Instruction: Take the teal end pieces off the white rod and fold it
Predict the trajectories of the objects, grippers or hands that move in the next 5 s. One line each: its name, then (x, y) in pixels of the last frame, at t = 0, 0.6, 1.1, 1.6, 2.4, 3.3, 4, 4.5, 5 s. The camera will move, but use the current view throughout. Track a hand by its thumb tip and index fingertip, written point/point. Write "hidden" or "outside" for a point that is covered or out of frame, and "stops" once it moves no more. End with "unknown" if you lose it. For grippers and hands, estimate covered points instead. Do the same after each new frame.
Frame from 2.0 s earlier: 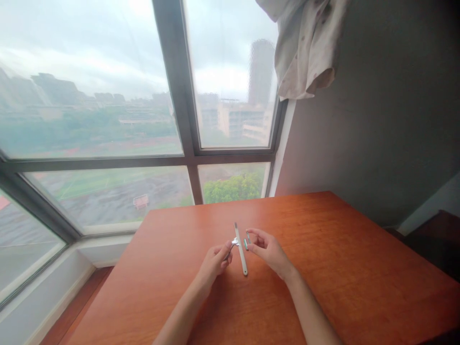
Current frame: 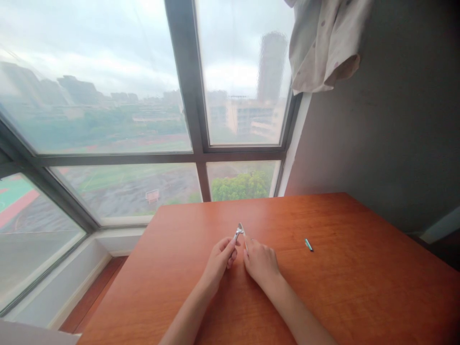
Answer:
white toothbrush: (247, 246) (259, 231) (262, 233) (257, 240) stops
right hand: (247, 251)/(244, 238) (261, 233)/(254, 234) (262, 238)/(256, 234) (257, 244)/(254, 245) (259, 241)/(254, 242) stops

